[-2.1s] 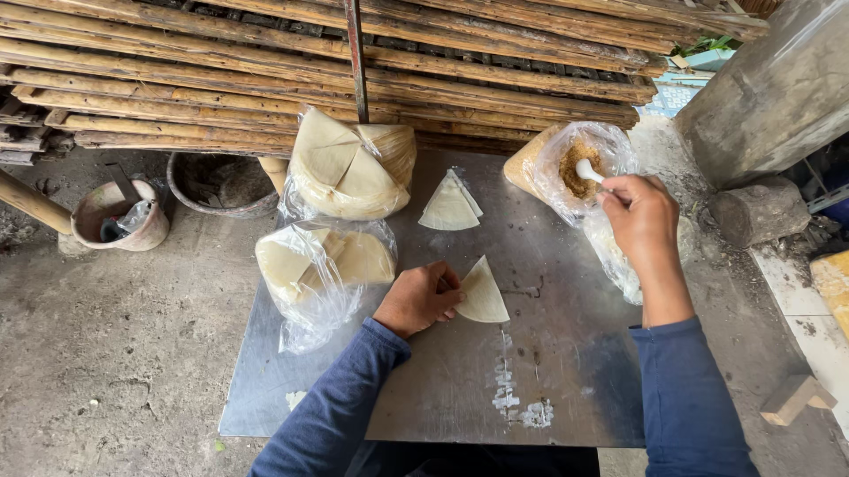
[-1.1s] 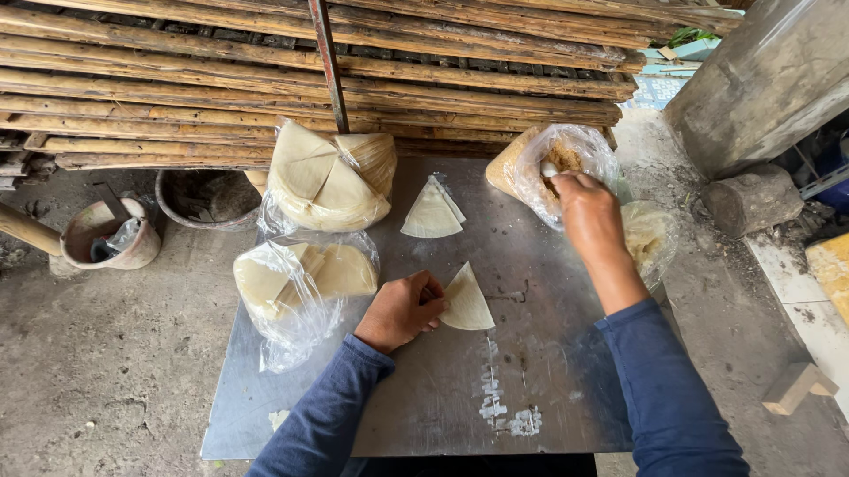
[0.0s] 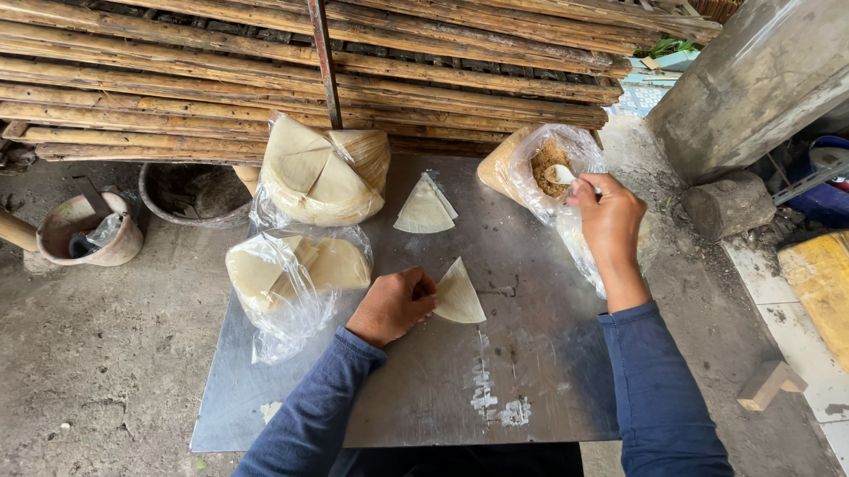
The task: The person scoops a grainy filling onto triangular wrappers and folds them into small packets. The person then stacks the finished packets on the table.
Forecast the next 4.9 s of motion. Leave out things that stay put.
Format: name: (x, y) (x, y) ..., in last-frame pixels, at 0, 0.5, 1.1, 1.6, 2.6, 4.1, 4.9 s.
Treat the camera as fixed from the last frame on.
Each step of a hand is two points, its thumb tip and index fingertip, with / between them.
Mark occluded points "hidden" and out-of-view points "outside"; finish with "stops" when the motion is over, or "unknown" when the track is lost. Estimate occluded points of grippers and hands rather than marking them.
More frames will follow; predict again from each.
white plastic spoon: (565, 176) (560, 198) (468, 299) (466, 302) (579, 186) (541, 183) (541, 183)
left hand: (435, 300)/(430, 294) (433, 303)/(427, 299) (427, 304)/(423, 297) (423, 303)/(420, 290) (425, 304)/(424, 292) (443, 308)/(440, 293) (446, 325)/(448, 306)
right hand: (576, 184)/(576, 178) (595, 213)/(591, 205) (503, 303)/(497, 296) (503, 310)/(498, 302) (617, 203)/(613, 195) (462, 316)/(463, 301) (460, 322)/(456, 306)

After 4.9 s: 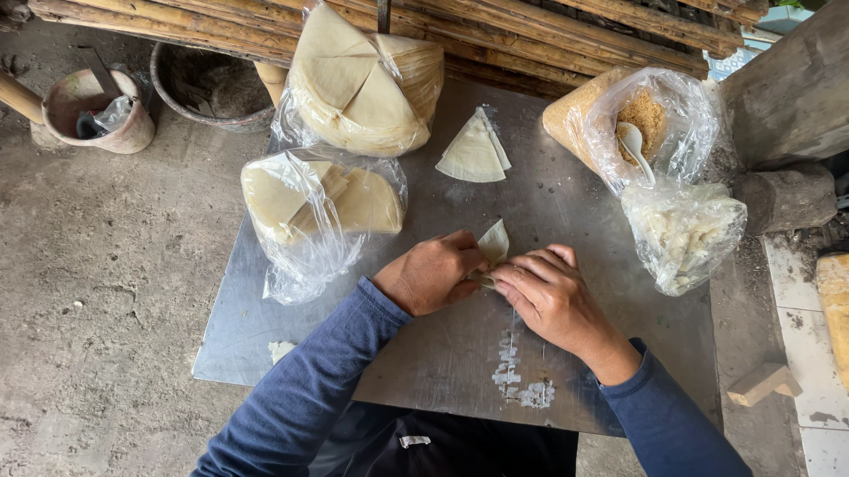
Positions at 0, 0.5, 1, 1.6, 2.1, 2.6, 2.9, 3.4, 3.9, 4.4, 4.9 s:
triangular pastry wrapper: (492, 252) (491, 252) (491, 245) (492, 242) (493, 238) (490, 239) (490, 238) (490, 240) (490, 236) (491, 236) (490, 223)
left hand: (476, 291)/(482, 270) (477, 283)/(482, 267) (481, 251)/(479, 243) (478, 271)/(479, 255) (475, 257)/(476, 247) (475, 250)/(471, 246) (480, 249)/(477, 240) (484, 244)/(478, 235) (480, 238)/(477, 229) (484, 230)/(481, 222) (478, 222)/(483, 207)
right hand: (494, 291)/(493, 272) (499, 279)/(498, 269) (498, 257)/(500, 251) (490, 272)/(494, 261) (485, 268)/(492, 260) (485, 268)/(492, 257) (484, 260)/(489, 252) (487, 256)/(491, 250) (491, 250)/(492, 244) (497, 244)/(496, 237) (516, 245)/(504, 215)

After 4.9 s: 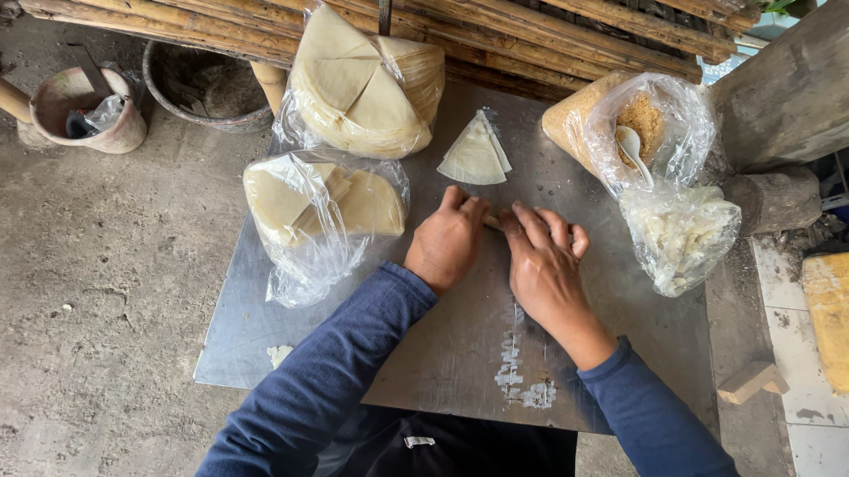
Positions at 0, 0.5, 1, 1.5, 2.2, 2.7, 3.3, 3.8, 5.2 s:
triangular pastry wrapper: (492, 221) (494, 212) (524, 211) (454, 396) hidden hidden hidden hidden hidden
triangular pastry wrapper: (472, 155) (472, 155) (472, 155) (472, 155) (472, 155) (466, 131) (532, 128) (485, 225) (484, 243)
left hand: (480, 220)/(485, 206) (475, 216)/(481, 201) (458, 189)/(462, 173) (454, 186)/(452, 170) (428, 172)/(417, 131) (425, 171)/(412, 135) (450, 204)/(462, 172) (460, 192)/(459, 195) (462, 239)/(468, 218)
right hand: (517, 243)/(506, 213) (508, 224)/(503, 197) (534, 224)/(535, 215) (471, 401)/(469, 399) (485, 263)/(476, 245) (465, 168)/(455, 159) (549, 114)/(545, 116) (476, 261)/(477, 251) (625, 193)/(622, 168)

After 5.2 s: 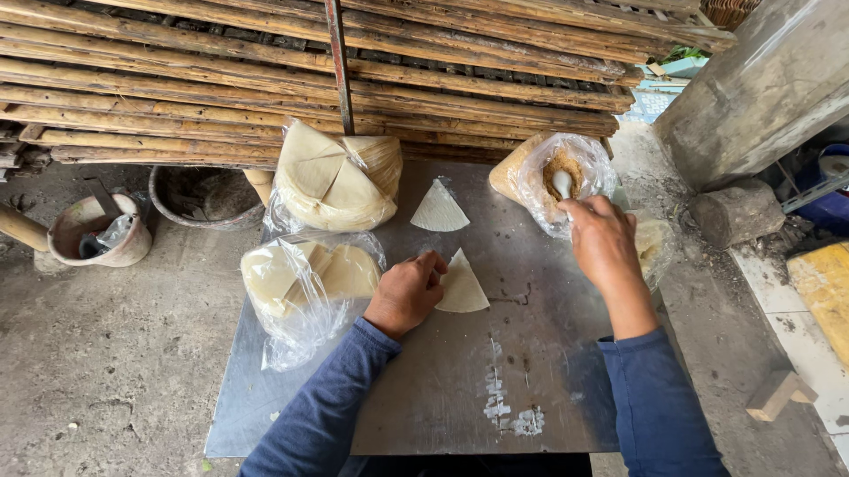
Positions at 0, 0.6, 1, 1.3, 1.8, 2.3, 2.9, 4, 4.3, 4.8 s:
white plastic spoon: (564, 187) (572, 183) (574, 186) (585, 183) (507, 249) (472, 289) (472, 293) (572, 194) (565, 193) (565, 193)
right hand: (572, 227)/(564, 206) (578, 206)/(579, 187) (587, 197)/(584, 187) (604, 190)/(599, 182) (546, 255)/(538, 247) (506, 295)/(502, 286) (504, 305)/(498, 297) (585, 216)/(591, 190) (490, 316)/(483, 302) (477, 303)/(470, 297)

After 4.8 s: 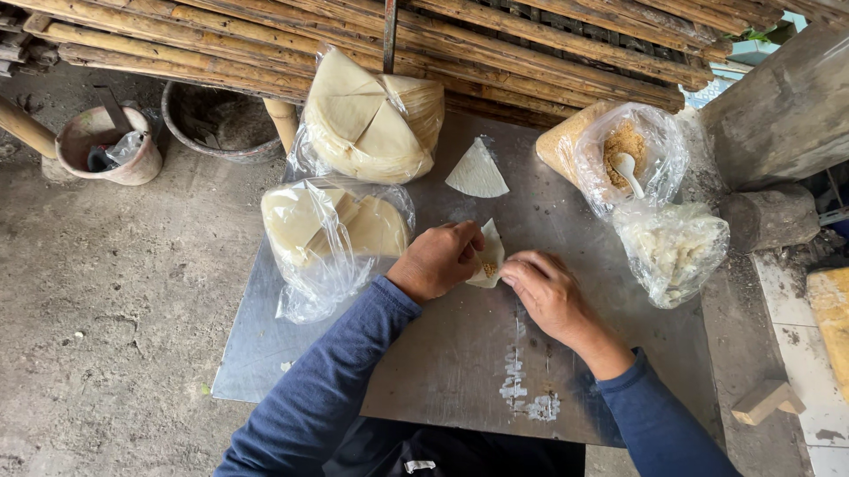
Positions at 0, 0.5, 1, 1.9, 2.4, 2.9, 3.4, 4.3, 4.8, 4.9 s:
triangular pastry wrapper: (488, 258) (488, 252) (489, 244) (488, 248) (486, 244) (488, 241) (486, 238) (486, 238) (489, 234) (492, 248)
left hand: (472, 262)/(475, 246) (476, 266)/(476, 251) (480, 282)/(480, 266) (479, 252)/(481, 249) (475, 253)/(477, 249) (478, 260)/(474, 254) (478, 246)/(472, 241) (476, 235)/(473, 229) (484, 236)/(478, 228) (483, 246)/(479, 239)
right hand: (511, 278)/(505, 270) (496, 279)/(495, 264) (496, 282)/(491, 269) (496, 254)/(496, 251) (485, 271)/(488, 262) (488, 267)/(494, 258) (488, 255)/(491, 241) (495, 237)/(492, 229) (496, 236)/(495, 230) (500, 248)/(500, 242)

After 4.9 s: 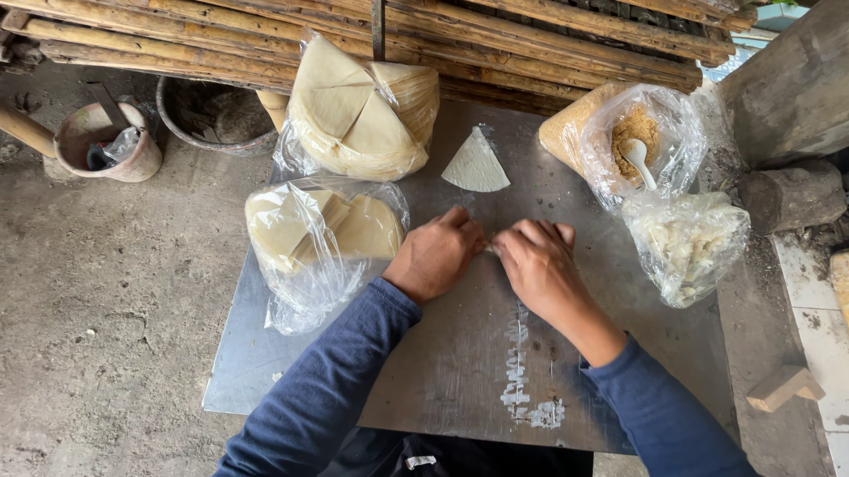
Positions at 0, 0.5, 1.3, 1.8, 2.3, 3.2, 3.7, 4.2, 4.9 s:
triangular pastry wrapper: (490, 246) (492, 232) (494, 368) hidden hidden hidden hidden hidden hidden
triangular pastry wrapper: (475, 164) (475, 164) (475, 164) (475, 164) (475, 164) (468, 150) (517, 130) (475, 234) (484, 251)
left hand: (479, 245)/(475, 238) (465, 237)/(480, 220) (467, 212)/(471, 194) (462, 210)/(464, 193) (434, 182)/(435, 164) (435, 191)/(433, 171) (434, 194)/(435, 176) (448, 202)/(444, 202) (463, 246)/(468, 214)
right hand: (498, 247)/(497, 241) (494, 252)/(490, 208) (517, 378)/(507, 365) (481, 398)/(486, 391) (482, 376)/(475, 356) (471, 195)/(463, 190) (534, 111)/(534, 113) (480, 274)/(472, 260) (627, 180)/(641, 166)

